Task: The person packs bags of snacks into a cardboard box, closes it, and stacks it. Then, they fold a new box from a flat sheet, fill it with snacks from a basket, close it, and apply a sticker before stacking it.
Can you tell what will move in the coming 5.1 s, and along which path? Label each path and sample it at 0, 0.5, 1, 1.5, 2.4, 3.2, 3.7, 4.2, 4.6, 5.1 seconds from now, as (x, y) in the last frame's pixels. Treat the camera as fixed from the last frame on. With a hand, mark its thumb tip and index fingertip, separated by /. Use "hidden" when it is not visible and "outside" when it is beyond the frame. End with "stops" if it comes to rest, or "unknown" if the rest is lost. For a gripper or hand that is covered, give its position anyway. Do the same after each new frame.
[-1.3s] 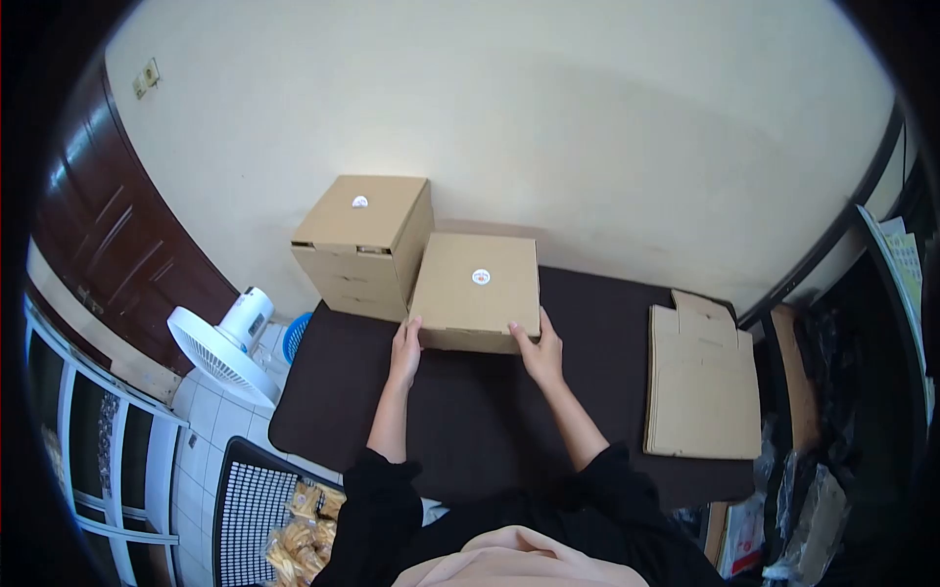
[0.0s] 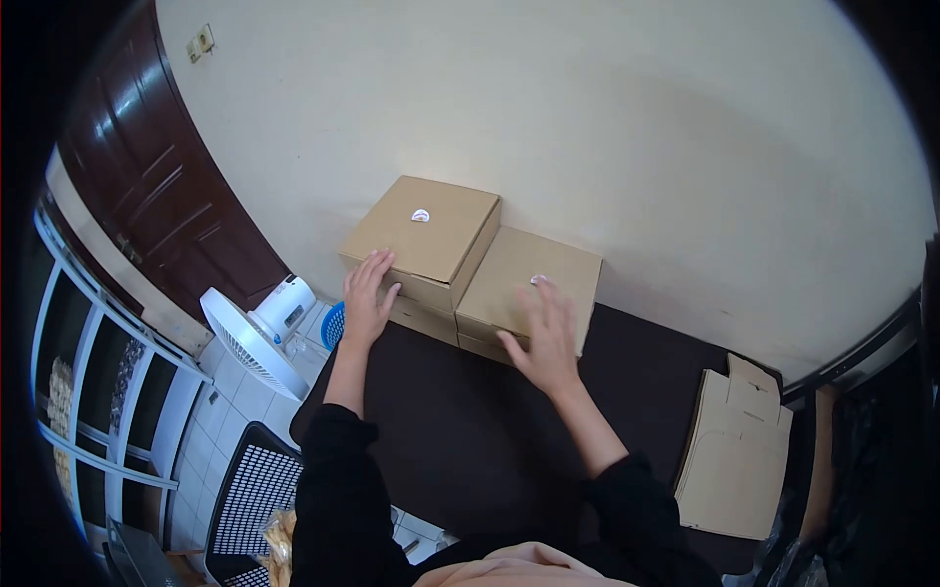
closed cardboard box with round sticker: (532, 293) (532, 293) (532, 293) (532, 293) (532, 293) (532, 293) (534, 292) (512, 240) (424, 206) (418, 204)
left hand: (395, 287)/(391, 255) (406, 282)/(394, 257) (415, 281)/(403, 246) (410, 250)/(401, 226) (423, 244)/(411, 207) (429, 255)/(423, 216) (433, 256)/(423, 219) (421, 259)/(415, 227) (391, 257)/(358, 261) (355, 255)/(340, 254)
right hand: (505, 335)/(522, 287) (426, 291)/(412, 268) (422, 287)/(416, 261) (427, 286)/(438, 233) (573, 332)/(577, 337) (593, 350)/(601, 348) (578, 351)/(574, 354) (598, 317)/(573, 308) (444, 239)/(451, 251) (433, 249)/(479, 231)

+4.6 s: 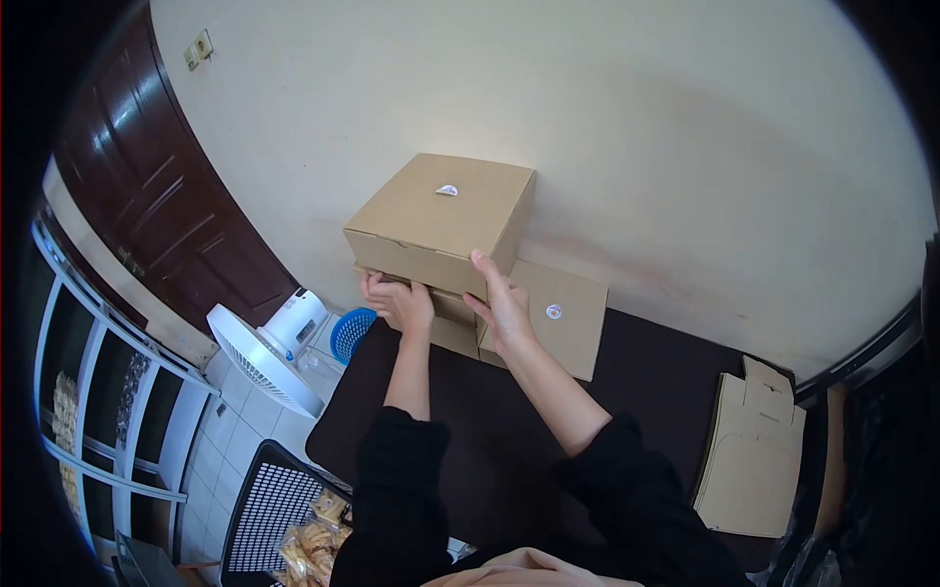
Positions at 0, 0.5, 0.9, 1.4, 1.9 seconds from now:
left hand: (410, 270)/(375, 275) (373, 270)/(356, 268) (393, 244)/(347, 227) (491, 374)/(472, 359) (681, 521)/(674, 502)
right hand: (473, 255)/(476, 265) (460, 265)/(505, 243) (484, 284)/(501, 242) (671, 533)/(692, 517) (720, 550)/(744, 539)

